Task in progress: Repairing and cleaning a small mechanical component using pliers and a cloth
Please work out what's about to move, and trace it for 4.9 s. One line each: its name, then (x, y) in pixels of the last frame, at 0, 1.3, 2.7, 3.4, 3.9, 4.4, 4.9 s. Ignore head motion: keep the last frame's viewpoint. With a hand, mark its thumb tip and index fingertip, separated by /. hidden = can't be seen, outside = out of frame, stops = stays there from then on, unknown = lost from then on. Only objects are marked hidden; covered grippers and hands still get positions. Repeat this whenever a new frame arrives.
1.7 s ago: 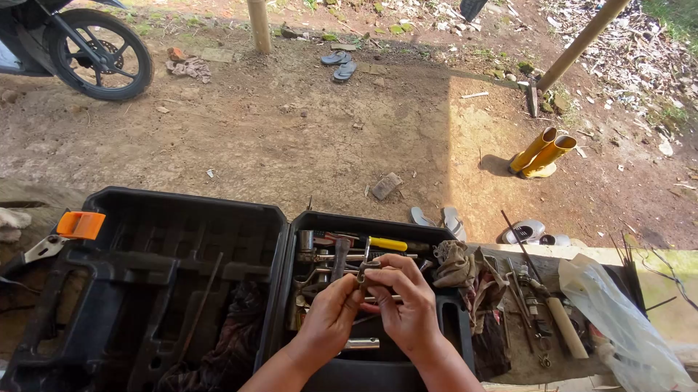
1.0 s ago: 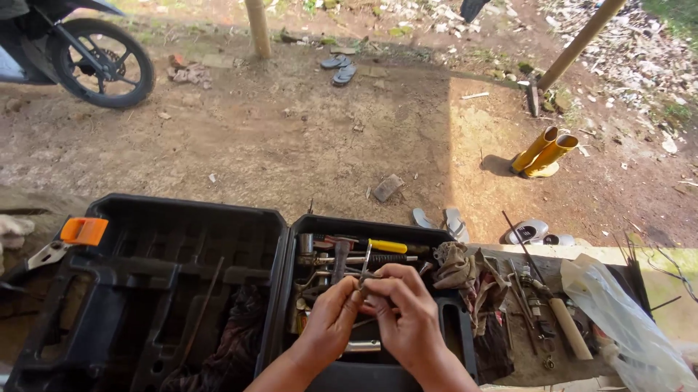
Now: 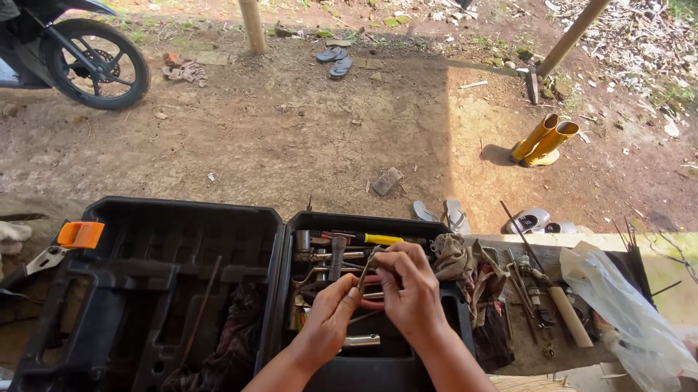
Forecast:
small folded piece of brown sandpaper: (381, 265) (389, 261) (377, 271) (393, 258) (386, 266) (364, 281) (362, 282)
left hand: (360, 287)/(379, 278) (356, 290)/(364, 271) (358, 288)/(363, 299) (354, 287)/(371, 294) (350, 285)/(367, 276) (353, 286)/(364, 294) (354, 285)/(373, 276)
right hand: (379, 267)/(377, 257) (383, 264)/(382, 252) (378, 276)/(377, 262) (386, 263)/(387, 246) (379, 273)/(381, 254) (368, 287)/(366, 270) (366, 289)/(358, 272)

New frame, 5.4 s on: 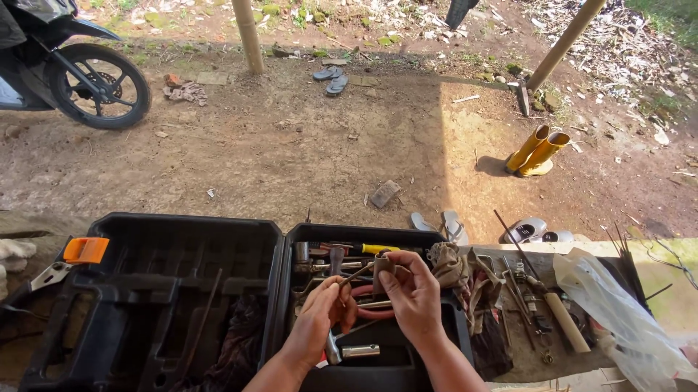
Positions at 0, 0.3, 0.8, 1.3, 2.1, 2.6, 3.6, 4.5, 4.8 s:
small L-shaped metal hex key: (356, 273) (362, 277) (357, 274) (359, 272) (362, 272) (371, 282) (380, 336) (370, 339) (371, 333)
small folded piece of brown sandpaper: (383, 273) (384, 273) (353, 289) (353, 287) (358, 284) (398, 273) (387, 343) (376, 339) (378, 339)
left hand: (338, 284)/(345, 301) (354, 292)/(365, 305) (348, 287)/(359, 305) (346, 288)/(355, 305) (350, 290)/(357, 306) (363, 301)/(367, 314) (375, 348)/(368, 357) (364, 348)/(359, 363) (362, 347)/(362, 352)
right hand: (380, 277)/(383, 262) (382, 276)/(385, 263) (356, 290)/(351, 277) (357, 286)/(357, 273) (359, 289)/(357, 275) (391, 275)/(393, 260) (386, 349)/(386, 339) (376, 345)/(372, 330) (381, 347)/(379, 333)

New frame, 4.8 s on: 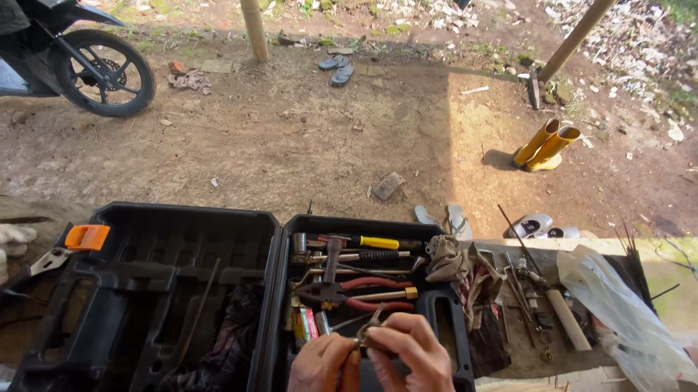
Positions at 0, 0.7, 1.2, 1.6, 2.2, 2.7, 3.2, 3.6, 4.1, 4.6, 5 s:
small L-shaped metal hex key: (364, 331) (385, 294) (371, 291) (355, 303) (348, 300) (356, 301) (353, 310) (351, 316) (353, 302) (348, 310) (348, 303)
small folded piece of brown sandpaper: (370, 339) (433, 300) (377, 316) (373, 322) (363, 302) (391, 287) (364, 307) (360, 311) (383, 286) (359, 310) (361, 308)
left hand: (355, 345)/(355, 350) (367, 311)/(379, 331) (359, 304)/(369, 320) (336, 315)/(353, 326) (332, 312)/(346, 326) (338, 319)/(347, 339) (347, 325)/(349, 324) (346, 331)/(349, 331) (340, 322)/(346, 336) (339, 308)/(355, 333) (335, 308)/(349, 331)
right hand: (372, 347)/(370, 332) (426, 306)/(430, 284) (378, 321)/(379, 307) (367, 326)/(368, 311) (360, 308)/(357, 294) (388, 294)/(390, 275) (362, 314)/(359, 297) (357, 312)/(356, 298) (380, 293)/(380, 276) (356, 315)/(353, 300) (356, 312)/(356, 297)

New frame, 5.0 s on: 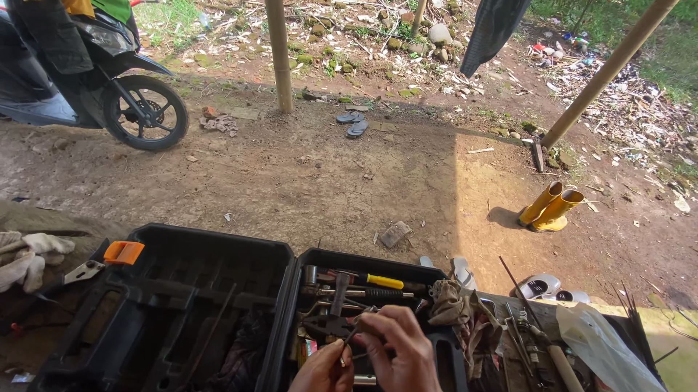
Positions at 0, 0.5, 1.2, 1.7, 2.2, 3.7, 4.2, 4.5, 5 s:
small L-shaped metal hex key: (351, 334) (354, 326) (360, 343) (354, 346) hidden (335, 332) (350, 344) (353, 338) (356, 329)
small folded piece of brown sandpaper: (365, 330) (382, 319) (379, 328) (359, 335) (355, 338) (364, 338) (375, 322) (364, 326) (375, 322)
left hand: (339, 338)/(350, 362) (339, 335)/(350, 354) (359, 355)/(353, 362) (358, 351)/(351, 370) (358, 356)/(357, 350) (358, 350)/(351, 340) (361, 355)/(344, 339) (355, 363)/(357, 341) (354, 345)/(360, 358)
right hand: (361, 333)/(362, 319) (378, 325)/(379, 308) (375, 333)/(373, 316) (356, 341)/(353, 325) (349, 343)/(346, 328) (359, 346)/(358, 328) (373, 332)/(373, 312) (360, 337)/(364, 316) (367, 329)/(372, 315)

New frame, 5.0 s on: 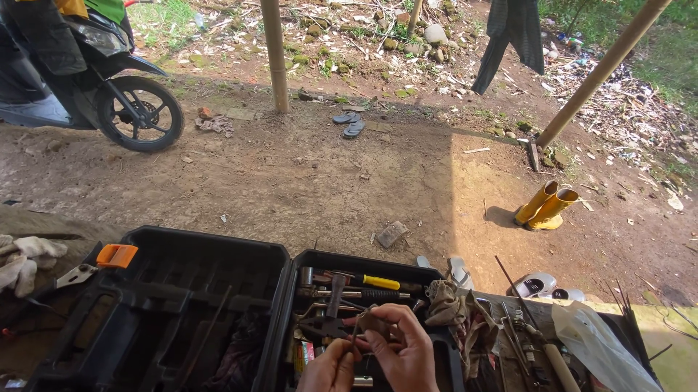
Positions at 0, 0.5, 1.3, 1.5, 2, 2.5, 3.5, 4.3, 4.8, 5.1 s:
small L-shaped metal hex key: (356, 332) (357, 337) (358, 336) (352, 331) (354, 336) (356, 341) (353, 342) (354, 337) (351, 346) (359, 339)
small folded piece of brown sandpaper: (374, 324) (377, 328) (377, 318) (353, 340) (350, 339) (375, 324) (368, 332) (378, 324) (359, 336) (382, 318)
left hand: (354, 349)/(360, 361) (354, 352)/(357, 371) (354, 359)/(359, 357) (354, 358)/(353, 328) (355, 356)/(349, 358) (352, 356)/(350, 361) (350, 352)/(353, 366) (346, 348)/(354, 368) (352, 351)/(352, 359) (353, 353)/(357, 354)
right hand: (366, 332)/(371, 317) (370, 332)/(369, 319) (377, 325)/(375, 310) (353, 346)/(348, 334) (353, 343)/(349, 333) (373, 328)/(370, 315) (364, 335)/(365, 322) (375, 330)/(375, 312) (357, 342)/(354, 330) (381, 325)/(378, 307)

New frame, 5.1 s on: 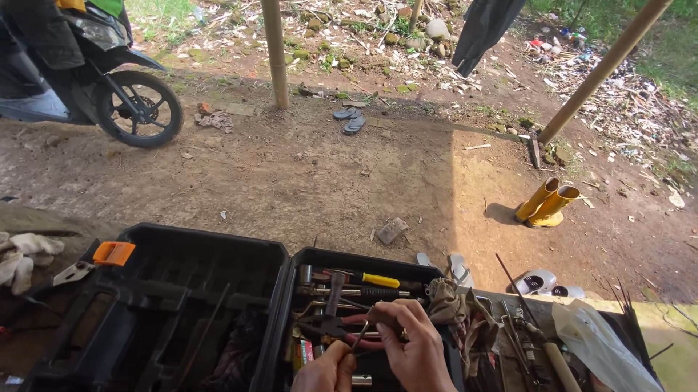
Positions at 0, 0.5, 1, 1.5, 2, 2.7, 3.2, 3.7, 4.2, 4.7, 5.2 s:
small L-shaped metal hex key: (359, 338) (362, 339) (363, 337) (361, 335) (358, 334) (361, 333) (371, 347) (371, 350) (369, 343) (358, 334) (356, 339)
small folded piece of brown sandpaper: (382, 317) (380, 318) (384, 316) (384, 319) (371, 320) (386, 310) (384, 314) (386, 314) (374, 329) (381, 317) (386, 323)
left hand: (353, 352)/(356, 352) (356, 349)/(362, 353) (351, 352)/(357, 353) (351, 350)/(353, 360) (350, 346)/(356, 346) (350, 350)/(355, 349) (351, 359)/(353, 367) (352, 357)/(357, 357) (349, 361)/(365, 346) (347, 345)/(350, 367) (343, 339)/(345, 342)

